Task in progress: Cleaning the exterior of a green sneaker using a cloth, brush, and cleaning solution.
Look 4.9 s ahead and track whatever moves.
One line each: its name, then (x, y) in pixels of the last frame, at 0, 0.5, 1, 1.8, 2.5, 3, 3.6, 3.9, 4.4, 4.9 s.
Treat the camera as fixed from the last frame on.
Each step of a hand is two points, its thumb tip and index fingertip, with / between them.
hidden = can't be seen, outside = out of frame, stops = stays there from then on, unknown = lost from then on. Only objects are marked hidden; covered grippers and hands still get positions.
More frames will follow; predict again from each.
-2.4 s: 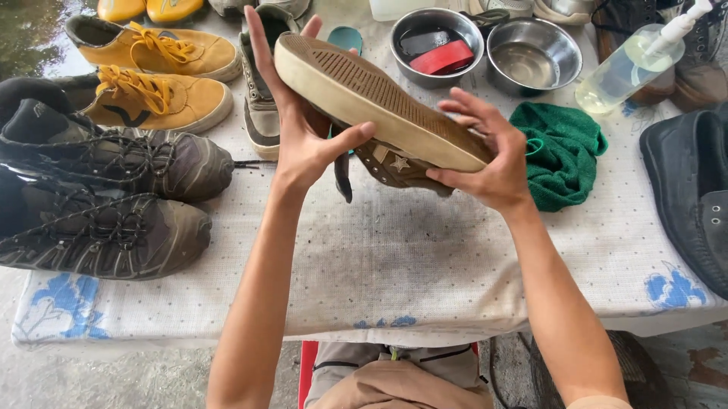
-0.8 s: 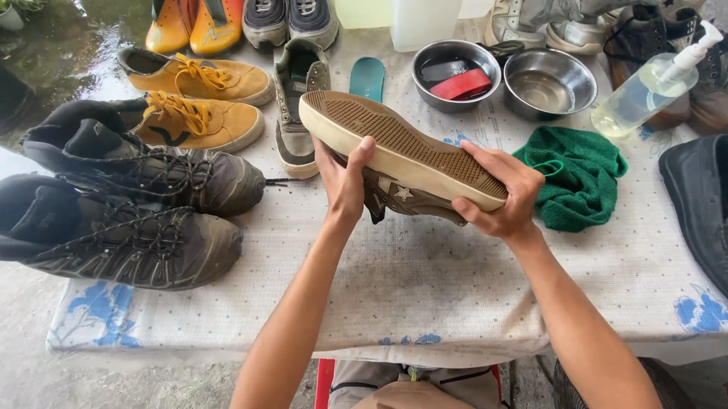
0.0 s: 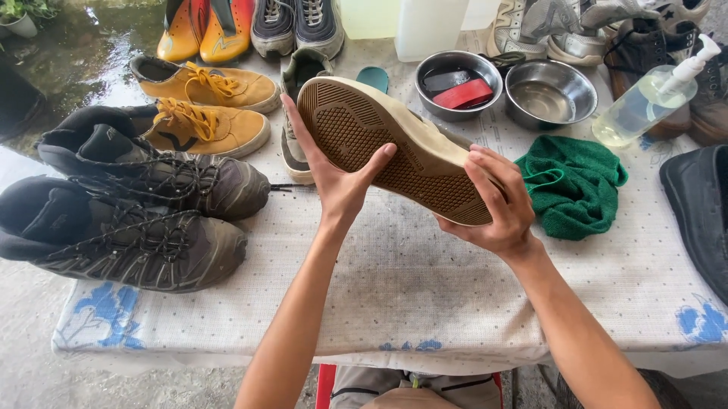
olive green sneaker with star logo: (396, 150) (390, 150) (398, 141) (374, 177) (375, 184) (390, 159) (375, 153) (385, 153) (393, 151) (388, 147)
left hand: (392, 147)/(277, 95) (360, 138)/(278, 101) (357, 141)/(282, 115) (265, 147)/(315, 90) (323, 138)/(367, 105) (317, 156)/(361, 127) (307, 140)/(359, 112) (355, 138)/(302, 109) (351, 128)/(295, 98) (330, 129)/(278, 106)
right hand: (433, 206)/(466, 166) (429, 214)/(446, 197) (442, 192)/(505, 125) (434, 220)/(453, 211) (438, 233)/(426, 222) (425, 230)/(475, 160) (440, 229)/(438, 186) (446, 205)/(443, 173) (485, 182)/(474, 177) (474, 173)/(481, 181)

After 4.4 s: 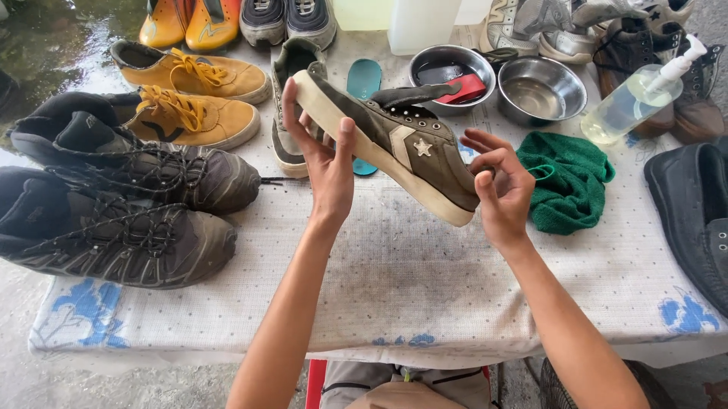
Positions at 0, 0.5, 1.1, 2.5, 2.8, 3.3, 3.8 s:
olive green sneaker with star logo: (389, 143) (384, 139) (376, 155) (385, 195) (399, 183) (482, 187) (423, 198)
left hand: (347, 119)/(289, 86) (324, 120)/(270, 95) (321, 114)/(274, 77) (325, 149)/(352, 154) (343, 138)/(312, 82) (421, 194)/(362, 121) (370, 208)/(317, 184)
right hand: (482, 175)/(470, 171) (470, 166)/(476, 175) (492, 191)/(493, 120) (433, 251)/(423, 220) (426, 330)/(457, 256) (609, 268)/(636, 193) (492, 254)/(536, 186)

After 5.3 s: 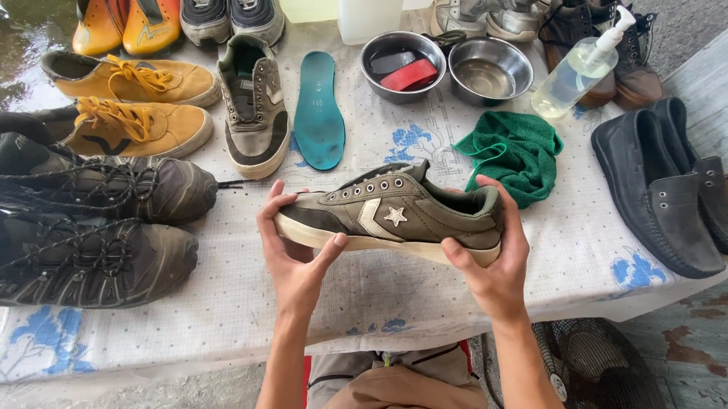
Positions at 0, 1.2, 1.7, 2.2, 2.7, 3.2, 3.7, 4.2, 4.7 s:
olive green sneaker with star logo: (389, 216) (376, 234) (367, 213) (352, 208) (349, 200) (359, 215) (346, 197) (353, 195) (354, 196)
green cloth: (514, 155) (514, 155) (513, 186) (440, 224) (451, 214) (471, 271) (412, 271) (415, 268) (417, 265)
left hand: (345, 237)/(288, 200) (436, 221)/(461, 160) (408, 172)/(417, 108) (408, 161)/(405, 89) (401, 184)/(379, 92) (403, 235)/(355, 157) (364, 214)/(303, 139) (371, 208)/(299, 132) (365, 210)/(314, 132)
right hand: (441, 242)/(479, 181) (459, 247)/(479, 152) (544, 162)/(568, 150) (422, 199)/(420, 178) (442, 161)/(446, 138) (492, 207)/(499, 186) (421, 241)/(417, 225) (422, 235)/(422, 231) (425, 241)/(430, 238)

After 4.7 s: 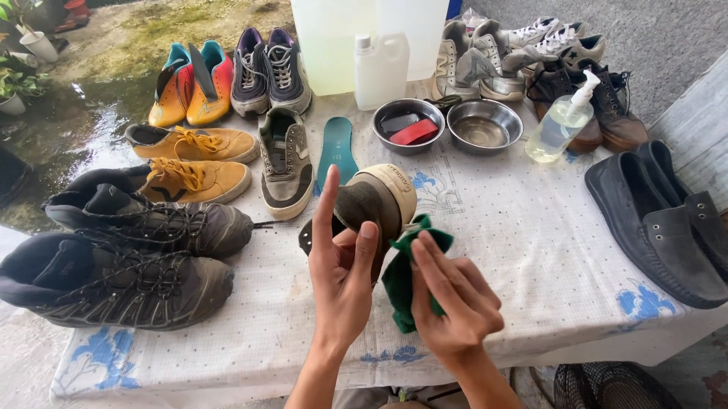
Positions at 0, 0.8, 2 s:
olive green sneaker with star logo: (361, 218) (363, 251) (371, 284)
green cloth: (409, 270) (433, 237) (449, 314)
left hand: (368, 227)/(331, 174) (399, 276)/(334, 231) (405, 334)/(395, 331)
right hand: (419, 256)/(419, 249) (433, 223)/(390, 198) (425, 303)/(419, 290)

